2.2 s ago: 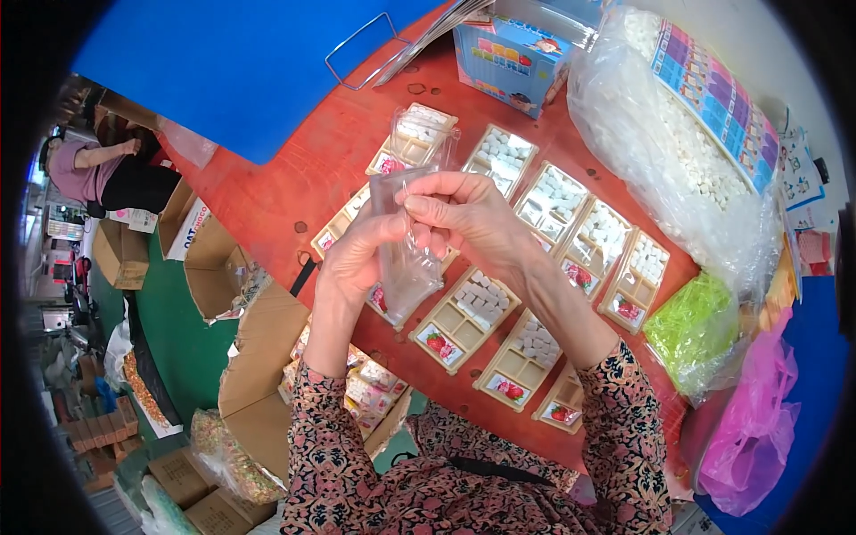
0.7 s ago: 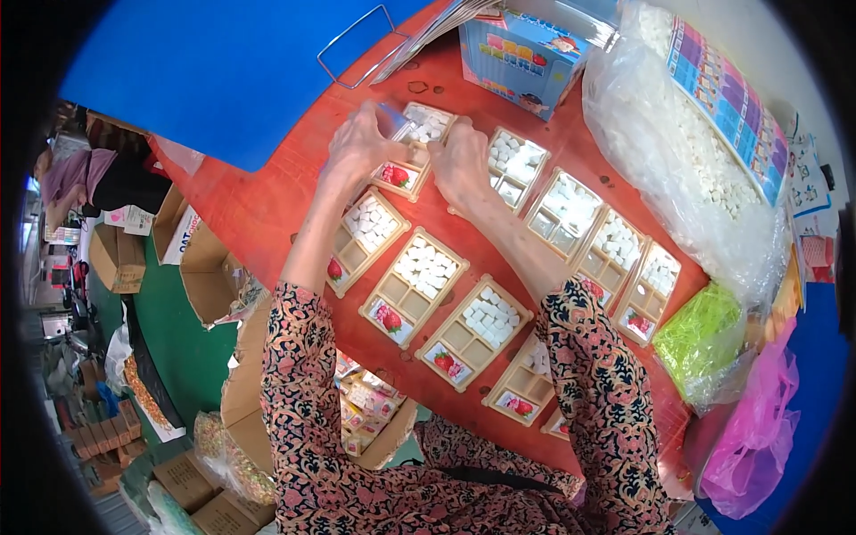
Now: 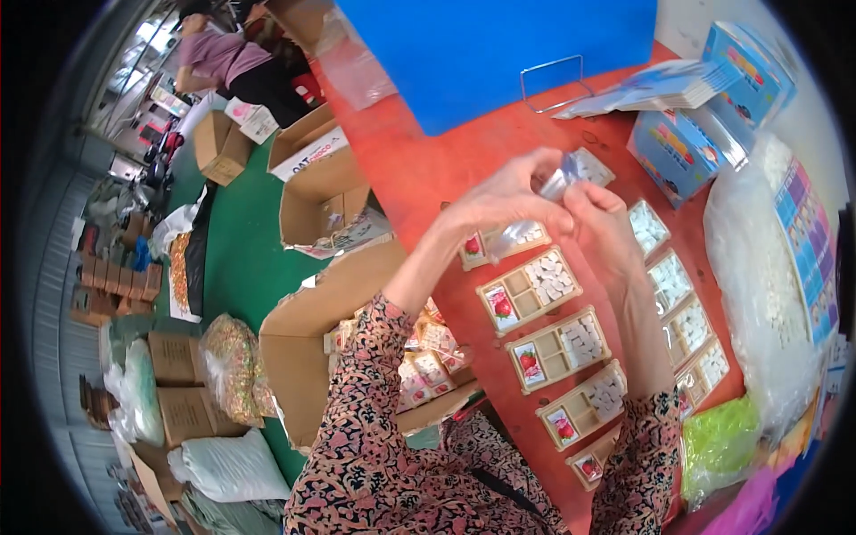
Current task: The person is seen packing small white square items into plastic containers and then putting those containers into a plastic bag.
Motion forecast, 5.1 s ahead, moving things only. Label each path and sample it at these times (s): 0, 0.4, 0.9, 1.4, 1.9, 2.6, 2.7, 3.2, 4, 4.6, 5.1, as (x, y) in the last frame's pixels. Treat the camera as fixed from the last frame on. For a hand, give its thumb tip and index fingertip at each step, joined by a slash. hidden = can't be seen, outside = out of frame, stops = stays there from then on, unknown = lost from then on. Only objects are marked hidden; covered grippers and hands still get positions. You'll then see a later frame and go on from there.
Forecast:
stack of clear plastic lids: (542, 203) (532, 290) (524, 362) (455, 387) (426, 331) (452, 196) (457, 198) (468, 203) (452, 226) (481, 315) (479, 322)
clear plastic lid: hidden hidden hidden hidden (461, 348) (500, 221) (503, 224) (506, 229) (497, 235) (504, 244) (504, 244)
left hand: (572, 226)/(569, 164) (564, 299)/(563, 236) (536, 358)/(551, 325) (443, 373)/(467, 351) (446, 329)/(426, 276) (468, 189)/(460, 164) (475, 194)/(462, 165) (467, 230)/(449, 172) (469, 245)/(449, 183) (484, 317)/(508, 286) (470, 318)/(496, 293)
right hand: (570, 189)/(556, 186) (560, 242)/(551, 247) (533, 341)/(524, 339) (455, 372)/(462, 380) (461, 309)/(464, 297) (528, 225)/(551, 213) (524, 228)/(547, 217) (528, 234)/(545, 224) (491, 238)/(497, 232) (482, 291)/(476, 287) (478, 299)/(470, 298)

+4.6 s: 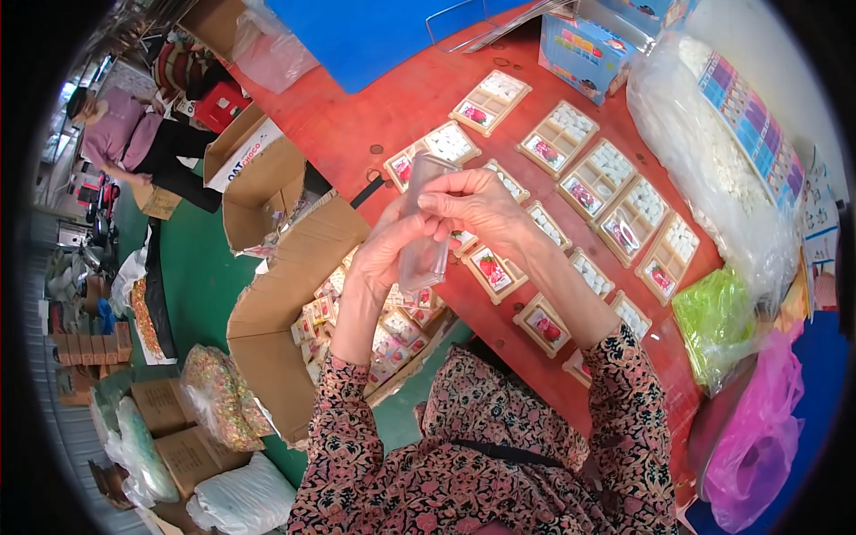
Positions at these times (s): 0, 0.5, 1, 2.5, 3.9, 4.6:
stack of clear plastic lids: (425, 225) (426, 235) (404, 238) (431, 211) (468, 261) (469, 252)
beige tray of white candies: (484, 198) (484, 198) (484, 198) (472, 203) (457, 196) (457, 196)
clear plastic lid: hidden hidden (436, 220) (472, 203) (457, 196) (457, 196)
clear plastic lid: hidden hidden hidden hidden (480, 259) (537, 263)
left hand: (426, 217)/(447, 194) (414, 225)/(437, 205) (402, 219)/(414, 203) (455, 233)/(421, 181) (474, 264)/(482, 218) (497, 249)/(476, 195)
right hand: (420, 199)/(415, 201) (419, 211)/(412, 214) (439, 211)/(437, 224) (470, 223)/(484, 178) (469, 241)/(461, 237) (538, 258)/(537, 272)

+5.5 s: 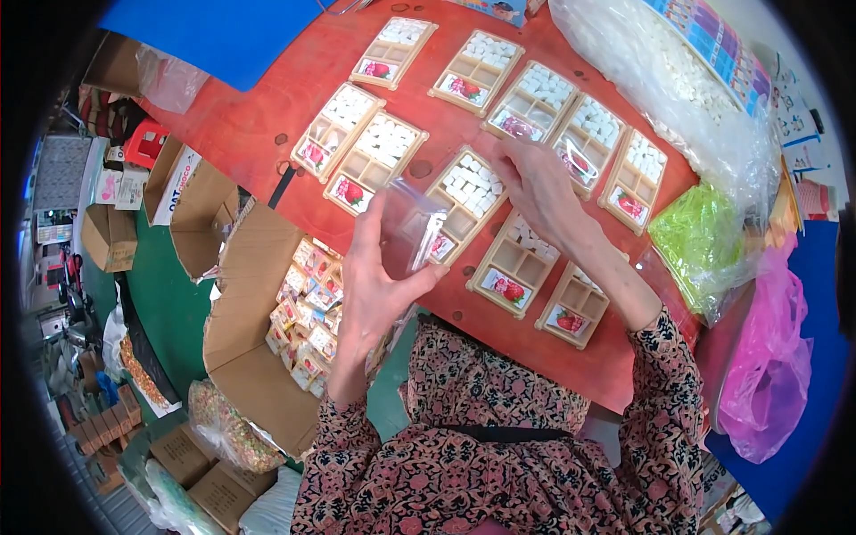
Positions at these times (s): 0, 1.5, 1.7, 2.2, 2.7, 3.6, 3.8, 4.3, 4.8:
stack of clear plastic lids: (409, 230) (410, 266) (452, 285) (475, 294) (485, 255) (509, 251) (504, 253) (470, 248) (497, 269)
beige tray of white candies: (515, 262) (515, 262) (515, 262) (515, 262) (515, 262) (537, 251) (534, 250) (513, 219) (514, 221)
clear plastic lid: (464, 198) (440, 190) stops
clear plastic lid: hidden hidden hidden (491, 291) (551, 275) (538, 251) (534, 250) (514, 219) (514, 221)
left hand: (438, 267)/(381, 196) (455, 296)/(409, 207) (476, 310)/(457, 221) (480, 298)/(480, 234) (519, 281)/(478, 199) (521, 299)/(495, 206) (517, 300)/(491, 208) (508, 290)/(463, 199) (529, 313)/(488, 212)
right hand: (501, 162)/(507, 156) (460, 225)/(459, 217) (458, 263)/(451, 263) (488, 268)/(489, 278) (564, 254)/(560, 275) (521, 305)/(535, 261) (510, 308)/(528, 263) (490, 285)/(501, 226) (555, 345)/(593, 287)

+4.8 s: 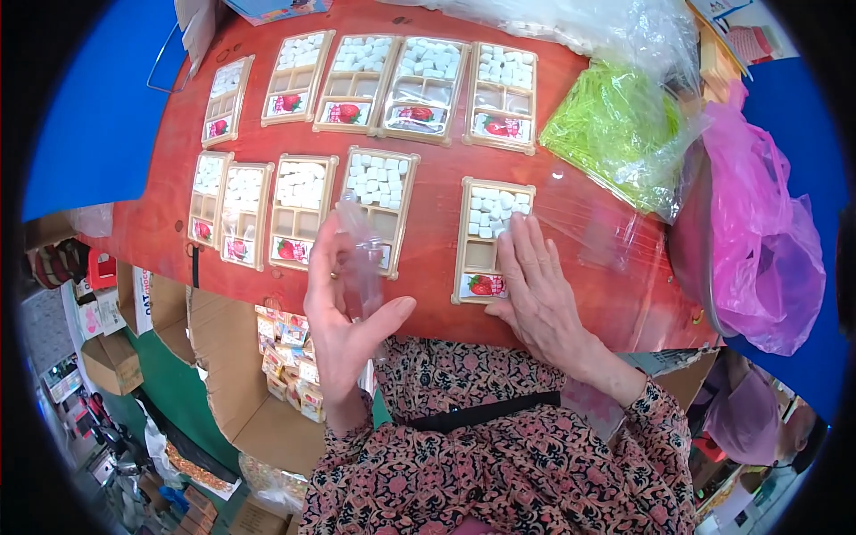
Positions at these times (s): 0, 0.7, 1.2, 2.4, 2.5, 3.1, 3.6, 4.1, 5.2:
stack of clear plastic lids: (360, 270) (414, 268) (421, 270) (421, 262) (420, 263) (412, 259) (419, 245) (398, 235) (553, 266)
beige tray of white candies: (492, 241) (460, 234) (460, 234) (460, 234) (460, 234) (456, 226) (487, 229) stops
clear plastic lid: (582, 218) (582, 218) (583, 201) (469, 232) (465, 231) (461, 223) (487, 229) stops
left hand: (411, 301)/(333, 216) (459, 322)/(387, 226) (465, 319)/(398, 228) (454, 305)/(399, 222) (456, 306)/(398, 223) (453, 299)/(392, 217) (463, 288)/(401, 212) (456, 281)/(379, 186) (535, 246)/(553, 231)
right hand: (488, 310)/(501, 234) (492, 276)/(497, 230) (572, 237)/(573, 228) (488, 233)/(496, 217) (486, 232)/(493, 217) (461, 257)/(462, 216) (528, 271)/(533, 235) (626, 283)/(629, 280) (557, 300)/(550, 276)

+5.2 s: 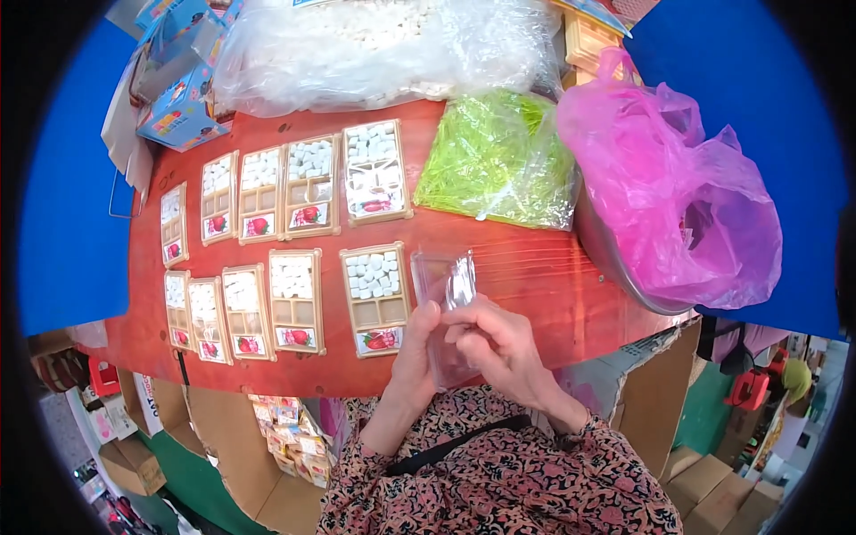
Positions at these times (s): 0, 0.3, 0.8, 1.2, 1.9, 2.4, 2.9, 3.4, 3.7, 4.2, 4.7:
stack of clear plastic lids: (445, 314) (474, 292) (538, 272) (528, 268) (530, 268) (526, 276) (523, 277) (516, 278) (522, 287) stops
beige tray of white candies: (376, 300) (376, 300) (376, 300) (375, 301) (371, 294) (370, 288) (368, 287) (363, 287) (369, 282) (368, 283) (351, 296)
clear plastic lid: (376, 300) (376, 300) (376, 300) (375, 301) (371, 294) (370, 288) (368, 287) (363, 287) (369, 282) (368, 283) (351, 296)
left hand: (424, 301)/(455, 277) (444, 274)/(483, 263) (451, 340)/(434, 301) (436, 323)/(387, 266) (402, 318)/(401, 269) (405, 302)/(397, 252) (402, 300)/(399, 253) (402, 302)/(390, 249) (397, 300)/(392, 252) (404, 301)/(395, 251) (393, 317)/(376, 270)
right hand: (451, 345)/(444, 324) (476, 369)/(468, 325) (538, 331)/(525, 307) (527, 331)/(517, 316) (519, 332)/(520, 319) (520, 318)/(523, 304) (511, 299)/(513, 283) (520, 293)/(521, 277) (580, 291)/(587, 278) (680, 227)/(678, 207) (654, 232)/(651, 206)

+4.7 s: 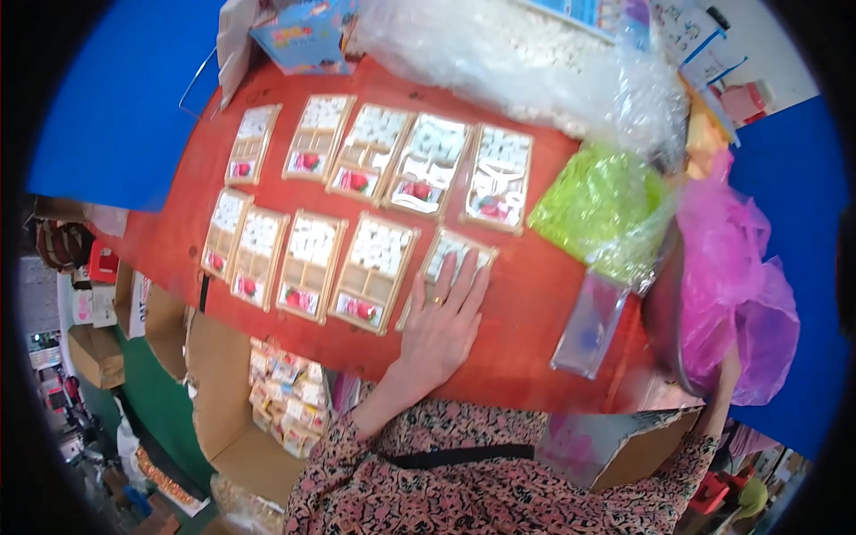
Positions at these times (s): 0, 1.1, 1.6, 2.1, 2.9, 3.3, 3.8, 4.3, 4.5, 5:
beige tray of white candies: (448, 284) (463, 281) (466, 281) (464, 278) (450, 280) stops
beige tray of white candies: (318, 136) (318, 136) (318, 136) (318, 136) (318, 136) (318, 136) (318, 136) (338, 122) (328, 120) (326, 124)
beige tray of white candies: (369, 151) (369, 151) (369, 151) (369, 151) (369, 151) (369, 151) (369, 151) (369, 151) (369, 151) (391, 141)
clear plastic lid: (448, 284) (463, 281) (466, 281) (464, 278) (450, 280) stops
left hand: (473, 318)/(481, 268) (481, 316)/(496, 267) (489, 315)/(500, 267) (493, 315)/(499, 266) (480, 313)/(483, 266) (484, 315)/(481, 266) (381, 229)/(365, 173) (347, 145)/(347, 117) (348, 146)/(347, 118) (413, 172)/(407, 128)
right hand: (702, 328)/(707, 305) (647, 258)/(646, 224) (631, 263)/(642, 254) (606, 272)/(606, 236) (579, 294)/(585, 276) (562, 293)/(570, 277) (535, 253)/(528, 227) (535, 206)/(516, 157) (531, 206)/(513, 157) (543, 214)/(512, 167)

